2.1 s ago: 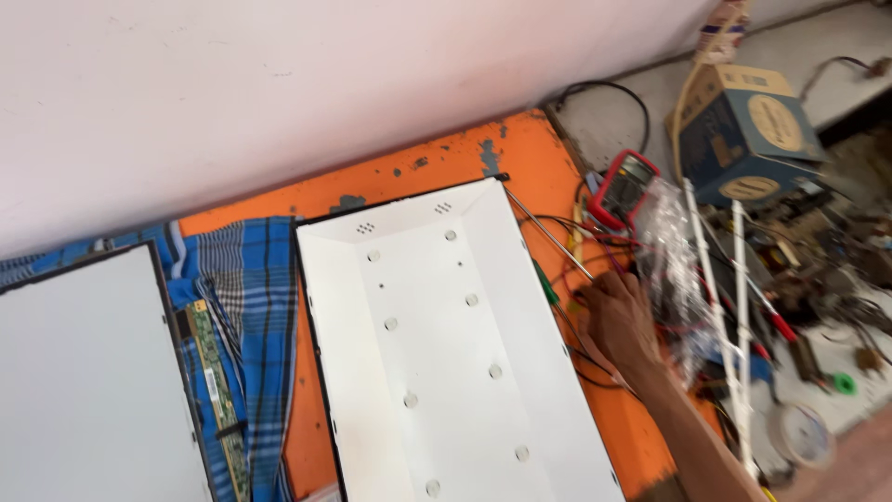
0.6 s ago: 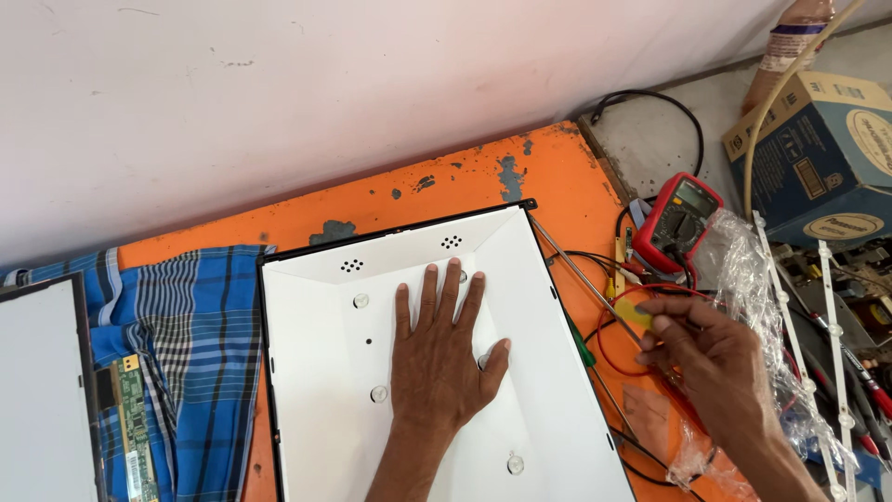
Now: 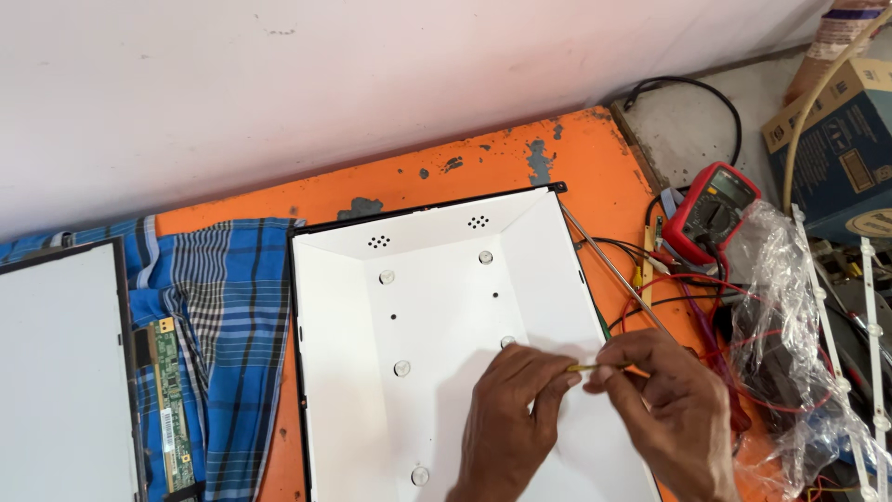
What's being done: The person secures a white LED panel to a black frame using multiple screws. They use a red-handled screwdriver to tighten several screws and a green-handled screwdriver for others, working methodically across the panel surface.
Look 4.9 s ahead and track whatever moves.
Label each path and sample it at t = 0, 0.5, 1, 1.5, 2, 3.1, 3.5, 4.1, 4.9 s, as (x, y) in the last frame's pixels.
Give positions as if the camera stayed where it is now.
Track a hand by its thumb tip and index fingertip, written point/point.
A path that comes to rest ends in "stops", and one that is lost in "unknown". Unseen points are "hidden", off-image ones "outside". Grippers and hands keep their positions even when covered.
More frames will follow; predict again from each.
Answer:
small folding knife with yellow handle: (585, 368) (599, 358) (611, 304) (589, 267) (613, 257) (543, 230) (538, 237) (529, 268) (526, 273)
left hand: (575, 377)/(568, 359) (556, 375)/(553, 371) (514, 301)/(496, 261) (509, 299)/(504, 259) (512, 299)/(507, 260) (517, 298)/(517, 261) (522, 298)/(521, 258) (527, 299)/(521, 275) (524, 300)/(518, 277)
right hand: (601, 373)/(601, 362) (641, 330)/(631, 323) (618, 282)/(601, 263) (603, 340)/(573, 226) (592, 264)/(576, 237) (526, 242)/(531, 242) (532, 252)/(531, 240) (547, 268)/(528, 256) (556, 270)/(527, 255)

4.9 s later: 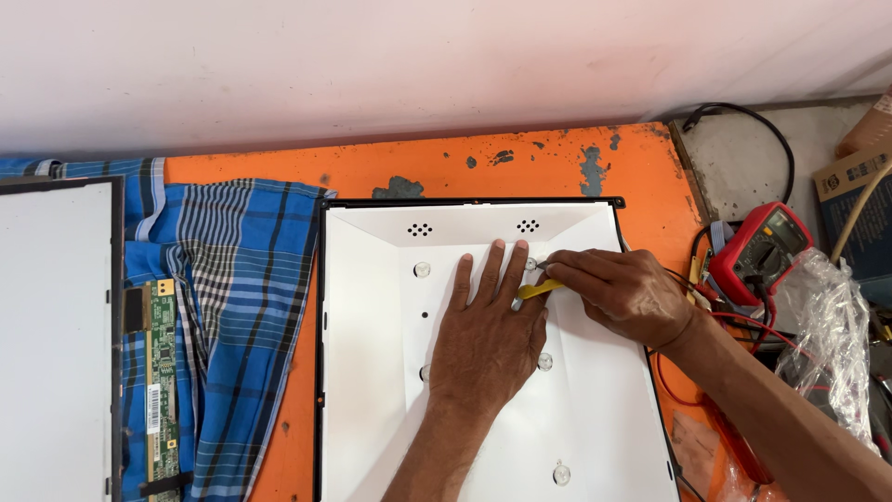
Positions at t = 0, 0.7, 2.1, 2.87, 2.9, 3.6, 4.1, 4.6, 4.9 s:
small folding knife with yellow handle: (548, 283) (544, 282) (577, 218) (568, 219) (570, 220) (576, 245) (576, 253) stops
left hand: (545, 312)/(538, 286) (545, 311)/(540, 283) (543, 307)/(546, 268) stops
right hand: (578, 285)/(553, 265) (581, 286)/(551, 265) (572, 238)/(563, 224) (572, 227)/(564, 223) (573, 228)/(567, 225) (557, 242)/(565, 230) (557, 250)/(556, 240) (557, 249)/(552, 242) (557, 251)/(549, 247)

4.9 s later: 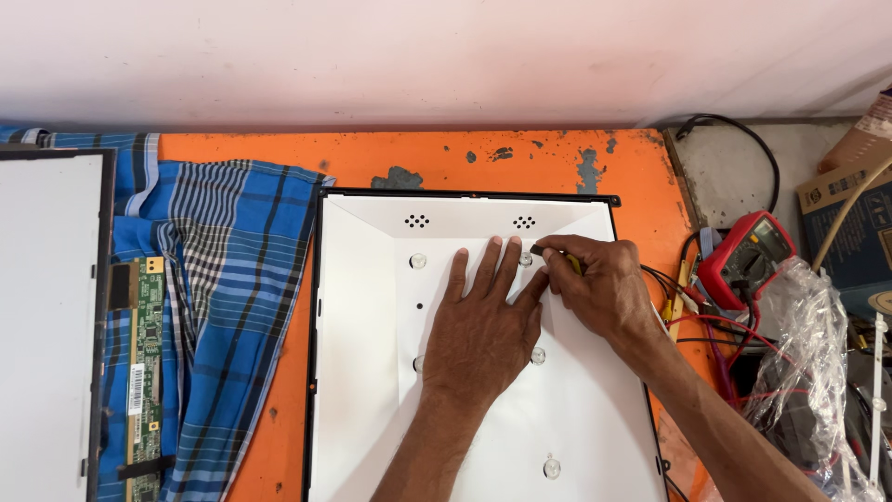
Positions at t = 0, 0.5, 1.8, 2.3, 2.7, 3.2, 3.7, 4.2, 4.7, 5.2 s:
small folding knife with yellow handle: (563, 258) (562, 263) (558, 272) (560, 275) (561, 269) (564, 269) (564, 261) (557, 260) (550, 259) (545, 261)

